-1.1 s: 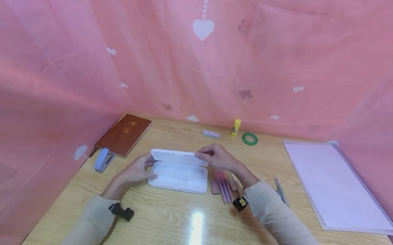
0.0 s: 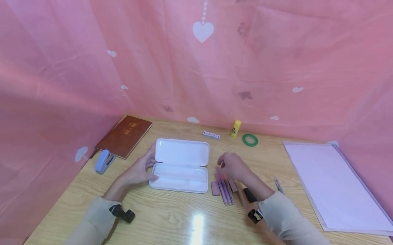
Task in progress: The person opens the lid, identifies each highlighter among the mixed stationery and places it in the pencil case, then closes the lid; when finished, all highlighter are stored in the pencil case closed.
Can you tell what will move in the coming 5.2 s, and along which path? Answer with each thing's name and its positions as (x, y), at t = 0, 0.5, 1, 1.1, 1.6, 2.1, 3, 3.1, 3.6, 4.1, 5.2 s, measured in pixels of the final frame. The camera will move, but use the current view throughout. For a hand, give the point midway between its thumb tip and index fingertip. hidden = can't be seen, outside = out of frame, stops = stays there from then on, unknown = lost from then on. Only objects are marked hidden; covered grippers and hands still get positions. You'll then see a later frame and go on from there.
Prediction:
pink highlighter: (222, 190) (222, 193) (223, 172) (221, 169) (181, 168) (172, 175) stops
purple highlighter: (226, 190) (226, 190) (226, 190) (226, 190) (226, 190) (226, 190) (226, 190) (226, 190) (227, 191) (223, 170) (172, 172)
right hand: (223, 167) (224, 178) (222, 165) (219, 162) (176, 163) (168, 173) (220, 164) (225, 168) (230, 181) (222, 163) (173, 174)

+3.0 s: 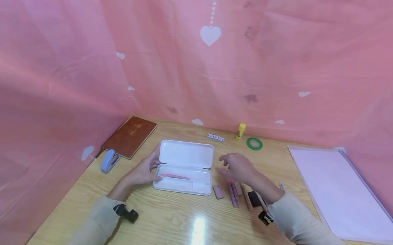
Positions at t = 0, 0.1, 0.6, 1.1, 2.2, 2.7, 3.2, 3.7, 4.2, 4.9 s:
purple highlighter: (232, 192) (232, 192) (232, 194) (228, 173) (176, 173) stops
coral pink highlighter: (235, 192) (235, 192) (235, 192) (235, 192) (235, 192) (235, 192) (235, 192) (237, 191) (225, 173) (175, 172)
right hand: (224, 166) (229, 171) (234, 184) (227, 165) (177, 175) (191, 161) (236, 176) (240, 184) (224, 170) (178, 172)

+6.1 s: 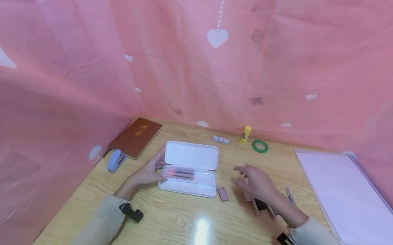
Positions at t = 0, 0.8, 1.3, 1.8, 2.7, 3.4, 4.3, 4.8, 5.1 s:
yellow highlighter: (253, 201) (252, 194) (238, 173) (186, 169) (181, 169) stops
peach highlighter: (270, 208) (270, 208) (270, 208) (270, 208) (270, 208) (270, 208) (268, 196) (231, 172) (197, 170)
right hand: (240, 176) (255, 190) (238, 171) (188, 170) (187, 166) (261, 176) (268, 189) (229, 170) (195, 169)

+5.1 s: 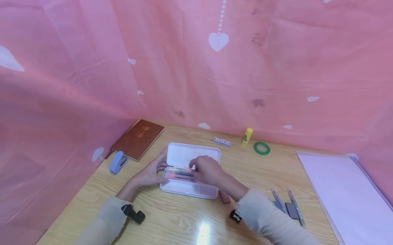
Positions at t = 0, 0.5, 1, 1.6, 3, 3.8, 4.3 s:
peach highlighter: (199, 172) (186, 175) (186, 177) stops
blue highlighter: (279, 201) (279, 201) (279, 201) (279, 201) (239, 174) (187, 174) (189, 175)
right hand: (197, 171) (183, 176) (189, 169) (263, 179) (234, 171) (184, 173) (219, 168)

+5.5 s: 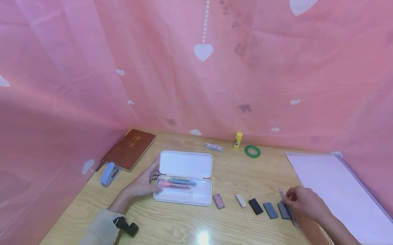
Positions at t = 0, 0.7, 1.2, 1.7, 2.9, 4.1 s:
white pencil case: (184, 180) (184, 180) (184, 180) (184, 180) (183, 181) (180, 189)
gray highlighter: (288, 208) (289, 202) (254, 176) (191, 176) (194, 181) hidden
left hand: (168, 171) (168, 171) (168, 171) (168, 170) (167, 170) (173, 181)
right hand: (290, 200) (291, 196) (252, 173) (191, 176) (207, 158) (202, 194)

